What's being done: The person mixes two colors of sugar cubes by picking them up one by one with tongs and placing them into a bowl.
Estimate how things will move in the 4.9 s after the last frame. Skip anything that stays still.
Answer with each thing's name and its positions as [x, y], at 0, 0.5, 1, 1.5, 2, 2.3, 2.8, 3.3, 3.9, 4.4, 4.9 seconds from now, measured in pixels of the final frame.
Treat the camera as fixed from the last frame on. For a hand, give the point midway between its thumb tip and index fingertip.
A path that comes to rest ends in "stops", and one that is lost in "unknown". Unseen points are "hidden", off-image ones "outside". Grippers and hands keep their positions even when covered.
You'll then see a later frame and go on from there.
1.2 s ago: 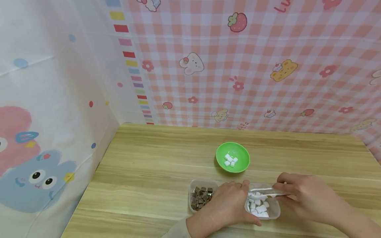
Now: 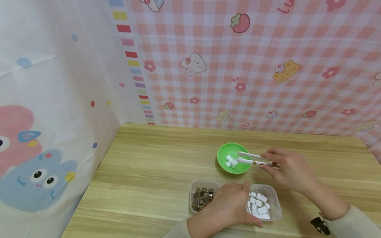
white tongs: [260, 160] [271, 163] [281, 181] [280, 197] [275, 203] [271, 204] [273, 203] [275, 199] [277, 178] [261, 162] [271, 163]
white sugar cube: hidden hidden hidden hidden hidden hidden [255, 210] [256, 206] [254, 181] [237, 163] [232, 167]
right hand: [256, 159] [267, 163] [276, 180] [279, 196] [276, 200] [274, 202] [274, 200] [276, 196] [280, 176] [260, 162] [269, 162]

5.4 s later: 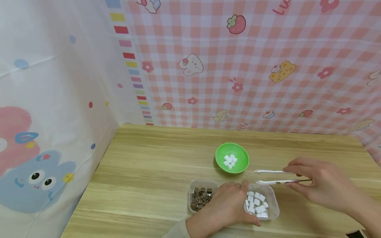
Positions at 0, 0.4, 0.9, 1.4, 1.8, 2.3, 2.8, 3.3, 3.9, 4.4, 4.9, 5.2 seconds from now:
white tongs: [281, 177] [278, 189] [271, 196] [266, 198] [260, 197] [256, 199] [263, 198] [276, 186] [261, 158] [268, 159] [280, 173] [277, 187]
white sugar cube: hidden hidden hidden hidden hidden hidden [255, 201] [254, 190] [239, 159] [236, 166] stops
right hand: [280, 176] [274, 188] [272, 194] [273, 192] [267, 196] [264, 200] [272, 193] [279, 183] [263, 159] [266, 160] [279, 173] [273, 184]

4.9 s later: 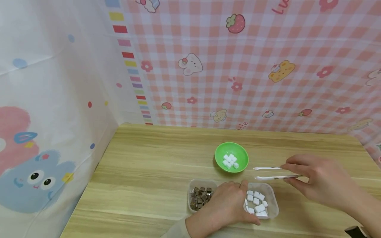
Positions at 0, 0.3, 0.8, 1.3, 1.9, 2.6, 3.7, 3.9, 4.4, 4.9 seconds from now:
white tongs: [279, 173] [276, 186] [270, 198] [267, 200] [266, 201] [265, 199] [266, 160] [261, 157] [266, 158] [278, 173]
white sugar cube: hidden hidden hidden hidden hidden [254, 204] [243, 160] [239, 156] [233, 164] hidden
right hand: [278, 172] [272, 184] [276, 195] [273, 197] [276, 196] [274, 195] [268, 162] [261, 158] [263, 159] [277, 172]

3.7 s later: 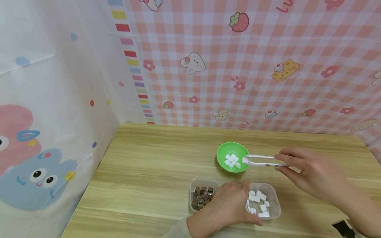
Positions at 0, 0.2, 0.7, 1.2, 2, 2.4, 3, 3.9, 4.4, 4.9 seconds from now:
white tongs: [268, 161] [264, 158] [268, 158] [281, 174] [271, 194] [269, 195] [267, 199] [265, 199] [264, 198] [267, 196]
white sugar cube: [245, 160] [241, 156] [235, 164] hidden hidden hidden hidden hidden hidden hidden
right hand: [270, 162] [264, 158] [266, 159] [280, 173] [274, 193] [275, 196] [275, 198] [274, 199] [275, 198] [274, 196]

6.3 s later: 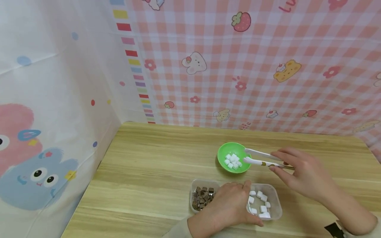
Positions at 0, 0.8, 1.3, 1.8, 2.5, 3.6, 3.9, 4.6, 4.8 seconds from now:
white tongs: [268, 160] [279, 188] [271, 195] [267, 198] [270, 195] [263, 159] [264, 159] [281, 175] [283, 181]
white sugar cube: [251, 200] [251, 200] [251, 200] [251, 200] [253, 196] [239, 157] [236, 159] hidden hidden
right hand: [266, 159] [278, 186] [273, 195] [272, 198] [274, 195] [262, 160] [260, 160] [278, 174] [280, 180]

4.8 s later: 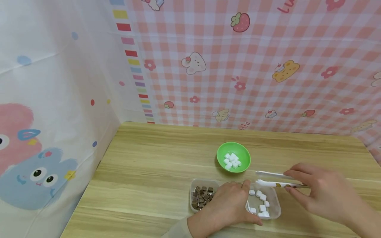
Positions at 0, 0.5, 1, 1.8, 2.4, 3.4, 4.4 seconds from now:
white tongs: [282, 180] [278, 189] [270, 193] [265, 194] [265, 194] [264, 197] [270, 195]
right hand: [279, 179] [278, 188] [273, 192] stops

